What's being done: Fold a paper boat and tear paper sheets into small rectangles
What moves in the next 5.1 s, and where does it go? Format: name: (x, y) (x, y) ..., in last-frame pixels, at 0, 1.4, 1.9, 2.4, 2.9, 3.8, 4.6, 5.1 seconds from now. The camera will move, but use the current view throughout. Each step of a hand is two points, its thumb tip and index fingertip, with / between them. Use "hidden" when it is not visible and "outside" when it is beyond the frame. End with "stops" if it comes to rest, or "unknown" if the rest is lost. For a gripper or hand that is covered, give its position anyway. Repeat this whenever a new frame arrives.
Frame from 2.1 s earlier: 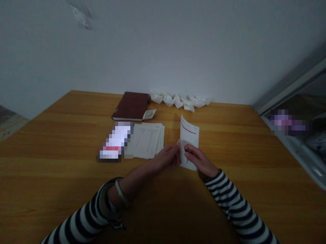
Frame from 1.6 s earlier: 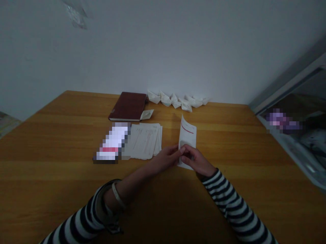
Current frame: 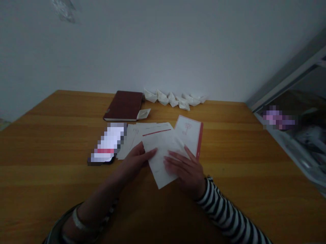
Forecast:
white paper sheet with red stripe: (166, 156) (172, 153) (174, 154) (172, 154) (174, 156) stops
left hand: (158, 150)/(159, 142) (154, 151)/(161, 147) (155, 153)/(163, 153) (152, 151)/(158, 162) (153, 154)/(160, 161) (153, 154)/(160, 164) stops
right hand: (174, 171)/(164, 165) (179, 161)/(179, 165) (182, 158)/(182, 168) (184, 157)/(181, 157) (186, 158)/(182, 162) (186, 158)/(184, 161) stops

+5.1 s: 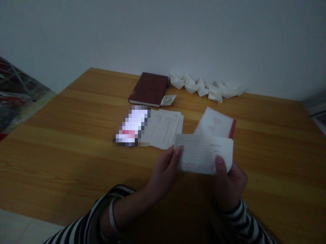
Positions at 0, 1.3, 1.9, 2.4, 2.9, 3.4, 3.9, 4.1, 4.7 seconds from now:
white paper sheet with red stripe: (204, 155) (198, 154) (183, 176) (182, 178) (183, 181) (183, 182) (181, 177) (178, 171) (178, 168)
left hand: (181, 149)/(185, 159) (190, 155)/(185, 146) (184, 155)/(190, 150) (187, 156)/(194, 152) (190, 156)/(197, 153) (191, 156)/(197, 153) (184, 150)/(186, 155) (178, 145)/(179, 150) (175, 143)/(175, 147)
right hand: (217, 158)/(211, 159) (216, 157)/(230, 142) (200, 165)/(205, 147) (198, 164)/(195, 149) (198, 165)/(196, 150) (199, 164)/(201, 147) (193, 163)/(193, 159) (195, 159)/(196, 165) (200, 156)/(197, 163)

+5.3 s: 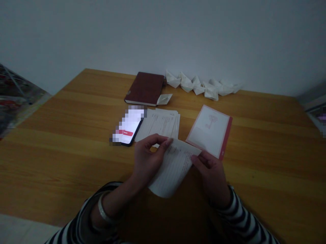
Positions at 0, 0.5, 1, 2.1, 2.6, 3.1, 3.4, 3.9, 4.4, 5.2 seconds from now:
white paper sheet with red stripe: (173, 167) (169, 183) (189, 161) (200, 153) (188, 143) (189, 143) (189, 141) (192, 142) (173, 178) (174, 180)
left hand: (171, 141)/(171, 145) (182, 154)/(185, 154) (180, 151)/(184, 140) (174, 145)/(176, 145) (166, 141)/(166, 140) (168, 144)/(168, 145) (168, 143)/(167, 144) (186, 157)/(182, 166) (173, 147)/(173, 147) (171, 157)/(166, 168)
right hand: (192, 157)/(188, 155) (188, 163)/(187, 168) (203, 155)/(199, 159) (188, 161)/(192, 150) (193, 155)/(191, 153) (194, 156)/(192, 159) (195, 154)/(191, 159) (213, 148)/(207, 155) (190, 165)/(188, 172) (189, 167)/(189, 175)

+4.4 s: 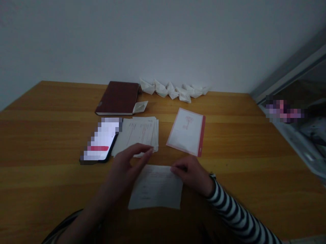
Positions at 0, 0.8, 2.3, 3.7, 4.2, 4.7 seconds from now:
white paper sheet with red stripe: (157, 186) (158, 188) (145, 202) (167, 173) (168, 181) (157, 157)
left hand: (151, 155)/(153, 154) (151, 166)/(148, 178) (153, 172)/(155, 176) (156, 159)/(157, 162) (161, 167)/(164, 170) (141, 153)/(144, 152)
right hand: (172, 169)/(172, 177) (171, 171)/(172, 179) (163, 174)/(162, 176) (182, 154)/(180, 156) (174, 164)/(172, 165) (192, 148)/(188, 143)

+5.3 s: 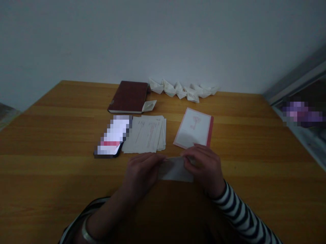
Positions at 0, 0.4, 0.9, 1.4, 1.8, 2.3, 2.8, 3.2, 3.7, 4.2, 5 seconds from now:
white paper sheet with red stripe: (175, 169) (169, 140) (181, 176) (177, 184) (169, 162) (173, 177) (149, 140) (172, 173) (161, 151) (180, 157) (175, 181)
pink-edged notepad with key drawing: (195, 129) (195, 129) (195, 129) (195, 129) (195, 129) (195, 129) (195, 129) (208, 132) stops
left hand: (160, 160)/(166, 160) (147, 154)/(153, 147) (166, 163)/(173, 151) (167, 167)/(171, 168) (149, 152)/(154, 152) (164, 165)/(170, 165) (131, 142)/(136, 141) (159, 164)/(166, 164) (134, 148)/(140, 145) (175, 186)/(177, 178) (162, 165)/(168, 169)
right hand: (186, 157)/(183, 157) (197, 151)/(194, 137) (185, 161)/(177, 155) (177, 164)/(174, 165) (196, 151)/(193, 151) (175, 164)/(172, 164) (203, 143)/(200, 142) (176, 162)/(173, 161) (197, 148)/(194, 148) (184, 158)/(183, 159) (175, 163)/(173, 164)

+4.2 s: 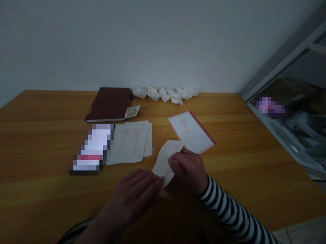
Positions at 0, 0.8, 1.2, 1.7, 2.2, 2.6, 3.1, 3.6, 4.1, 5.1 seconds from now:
white paper sheet with red stripe: (166, 161) (164, 187) (140, 149) (167, 160) (162, 167) (163, 169) (163, 166) (165, 167) (168, 180) (166, 184)
left hand: (162, 193)/(163, 185) (149, 173)/(156, 175) (113, 152)/(114, 150) (149, 162)/(144, 161) (171, 187)/(164, 156) (170, 184)/(168, 157) (160, 178)/(164, 157) unknown
right hand: (170, 162)/(170, 163) (163, 168)/(161, 169) (186, 146)/(184, 145) (168, 160)/(163, 153) (162, 180)/(158, 175) (163, 175)/(163, 174) (166, 170)/(167, 170) (175, 164)/(172, 171) (190, 168)/(187, 161) (190, 168)/(189, 157)

